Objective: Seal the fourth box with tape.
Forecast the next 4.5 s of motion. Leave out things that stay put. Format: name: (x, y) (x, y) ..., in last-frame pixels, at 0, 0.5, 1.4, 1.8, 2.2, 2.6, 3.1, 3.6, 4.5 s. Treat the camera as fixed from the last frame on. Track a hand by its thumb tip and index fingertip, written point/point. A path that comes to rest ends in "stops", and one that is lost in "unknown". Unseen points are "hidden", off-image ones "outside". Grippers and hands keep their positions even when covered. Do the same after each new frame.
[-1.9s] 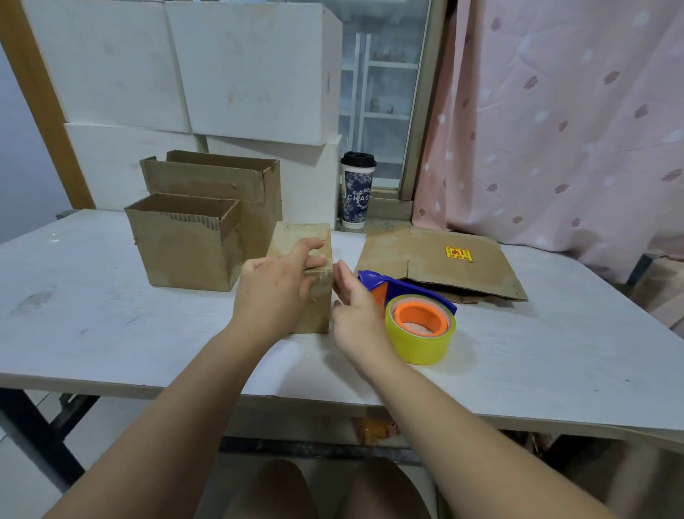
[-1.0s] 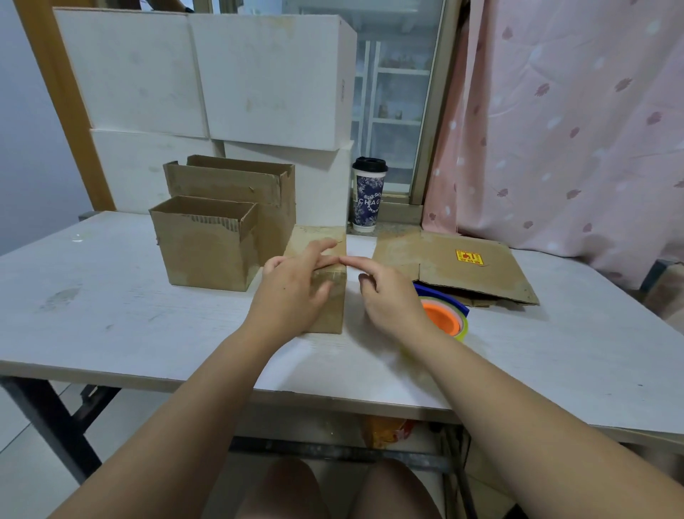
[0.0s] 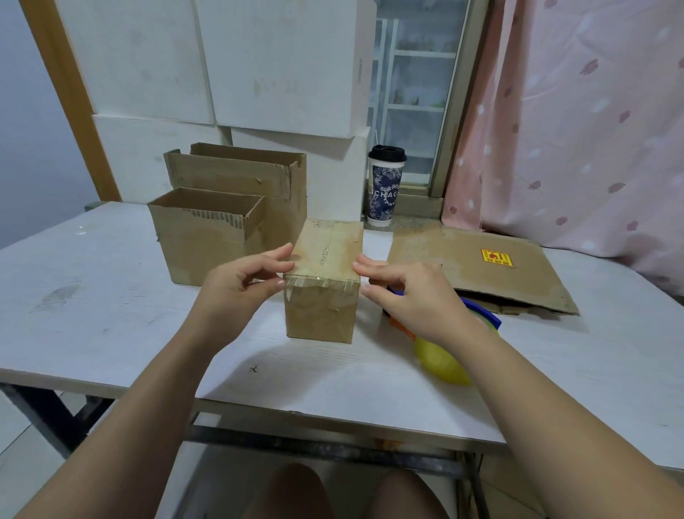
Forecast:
small brown cardboard box: (324, 280) (324, 282) (323, 284) (324, 284) (324, 284) (325, 284) (323, 283) (306, 293) (297, 314)
left hand: (282, 283)/(295, 268) (283, 286)/(290, 276) (306, 279)/(308, 243) (314, 266)/(318, 256) (318, 283)/(317, 262) (322, 278)/(311, 266) (297, 274)/(314, 258) (285, 267)/(296, 249) (291, 296)/(271, 285)
right hand: (367, 287)/(350, 265) (360, 291)/(349, 270) (341, 292)/(345, 257) (340, 268)/(339, 261) (340, 279)/(341, 257) (336, 278)/(345, 265) (341, 275)/(343, 258) (320, 299)/(340, 275) (357, 288)/(355, 263)

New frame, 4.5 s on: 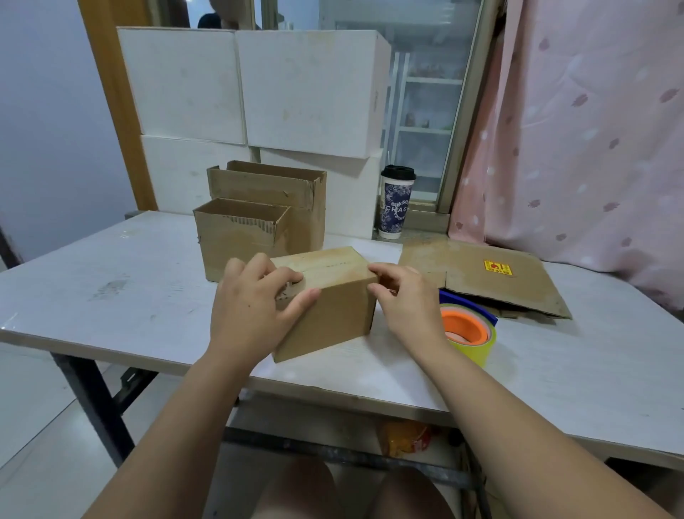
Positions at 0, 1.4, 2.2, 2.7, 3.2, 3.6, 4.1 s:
small brown cardboard box: (321, 302) (376, 287) (369, 286) (347, 271) stops
blue and orange tape dispenser with yellow roll: (461, 326) (455, 315) (428, 213) (384, 220) (385, 224) (383, 224) (378, 223)
left hand: (316, 286)/(297, 279) (374, 279)/(375, 251) (351, 264)/(368, 253) (366, 214)/(371, 224) (339, 223)/(339, 220) (317, 220)/(328, 216) (316, 217)/(325, 213)
right hand: (370, 285)/(368, 264) (455, 332)/(443, 326) (449, 187)/(431, 191) (391, 212)/(393, 178) (387, 221)/(391, 181) (385, 220)/(389, 180) (377, 227)/(383, 181)

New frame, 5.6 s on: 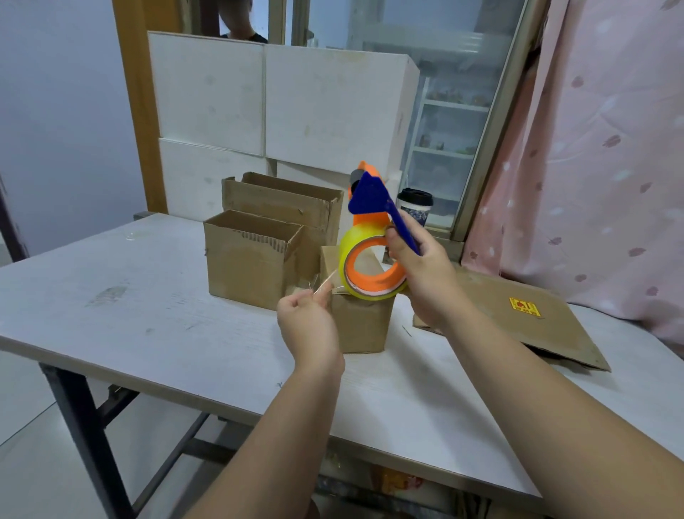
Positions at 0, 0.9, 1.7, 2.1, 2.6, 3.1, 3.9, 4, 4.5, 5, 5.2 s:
small brown cardboard box: (357, 306) (357, 306) (357, 306) (357, 306) (357, 306) (357, 306) (374, 322) (375, 322) (372, 312) (381, 300) (376, 294)
blue and orange tape dispenser with yellow roll: (374, 238) (392, 247) (395, 245) (394, 245) (392, 247) (389, 248) (386, 248) (384, 249) (388, 253) (407, 261) (424, 274)
left hand: (304, 299)/(313, 288) (324, 288)/(332, 296) (325, 286)/(330, 288) (325, 298)/(332, 293) (325, 302)/(328, 301) (332, 305)/(339, 308) (363, 295)/(345, 261) (355, 298)/(347, 270) (341, 303)/(343, 287) (345, 301)/(345, 282) (335, 307)/(343, 282)
right hand: (383, 231)/(385, 208) (398, 249)/(405, 216) (404, 245)/(408, 218) (407, 246)/(410, 221) (401, 260)/(402, 225) (393, 257)/(402, 222) (393, 249)/(407, 218) (395, 253)/(406, 219) (384, 261)/(382, 211) (407, 264)/(395, 218) (422, 280)/(409, 233)

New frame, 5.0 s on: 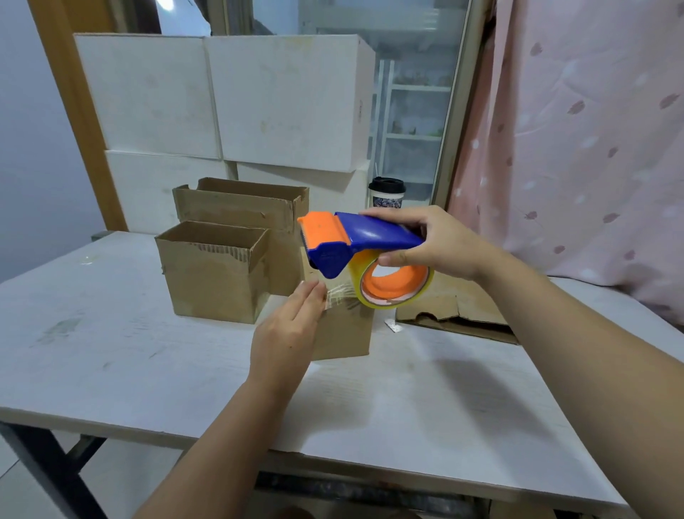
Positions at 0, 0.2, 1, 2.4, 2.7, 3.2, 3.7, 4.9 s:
small brown cardboard box: (338, 310) (336, 305) (338, 301) (334, 288) (336, 293) (339, 294) (342, 296) (346, 296)
blue and orange tape dispenser with yellow roll: (374, 257) (394, 268) (403, 280) (397, 297) (411, 283) (426, 296) (440, 313) (469, 328)
left hand: (317, 306)/(315, 286) (308, 314)/(313, 285) (315, 312)/(315, 288) (356, 301)/(351, 291) (354, 294)/(350, 293) (355, 290)/(348, 294) (354, 293)/(348, 291) (359, 293)/(351, 285)
right hand: (374, 261)/(356, 212) (393, 275)/(374, 227) (411, 284)/(401, 243) (387, 296)/(388, 246) (406, 300)/(406, 247) (415, 312)/(418, 262) (435, 323)/(429, 270) (458, 322)/(437, 272)

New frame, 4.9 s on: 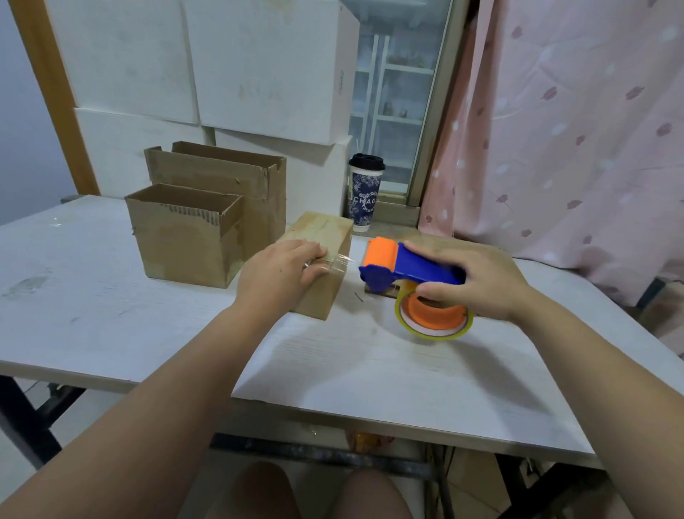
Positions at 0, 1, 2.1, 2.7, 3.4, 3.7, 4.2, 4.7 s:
small brown cardboard box: (316, 263) (322, 259) (326, 260) (326, 261) (317, 259) (317, 260) (310, 264) (303, 272)
blue and orange tape dispenser with yellow roll: (421, 289) (401, 284) (421, 330) (426, 338) stops
left hand: (327, 260)/(321, 252) (343, 311)/(343, 275) (336, 296)/(337, 297) (320, 301)/(323, 295) (304, 276)/(314, 252) (315, 266)/(322, 248) (307, 267)/(318, 244) (251, 257)/(269, 243)
right hand: (414, 286)/(400, 241) (363, 267)/(363, 264) (399, 299)/(407, 321) (403, 272)/(399, 281) (342, 298)/(364, 245) (335, 294)/(358, 240) (359, 268)/(330, 222) (347, 269)/(319, 251)

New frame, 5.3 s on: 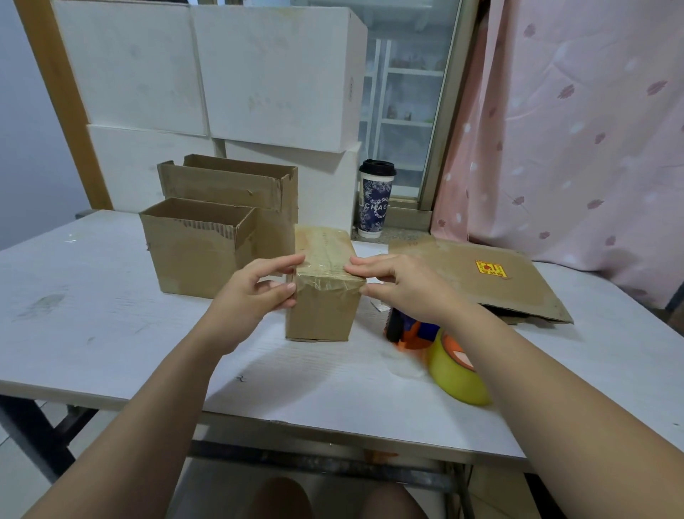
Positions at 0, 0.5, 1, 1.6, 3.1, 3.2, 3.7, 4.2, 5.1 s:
small brown cardboard box: (324, 282) (318, 285) (318, 285) (317, 286) (319, 290) (319, 290) (305, 291) (268, 270) (255, 307)
left hand: (293, 284)/(306, 255) (289, 288)/(293, 274) (296, 297)/(291, 276) (317, 254)/(293, 277) (313, 284)/(318, 262) (307, 281)/(316, 267) (271, 277)/(282, 255) (291, 287)/(219, 258) (154, 288)/(148, 277)
right hand: (360, 285)/(341, 264) (349, 287)/(333, 265) (338, 291)/(332, 268) (333, 271)/(334, 275) (338, 284)/(335, 275) (338, 284)/(336, 275) (317, 279)/(327, 256) (264, 349)/(274, 309) (279, 321)/(298, 256)

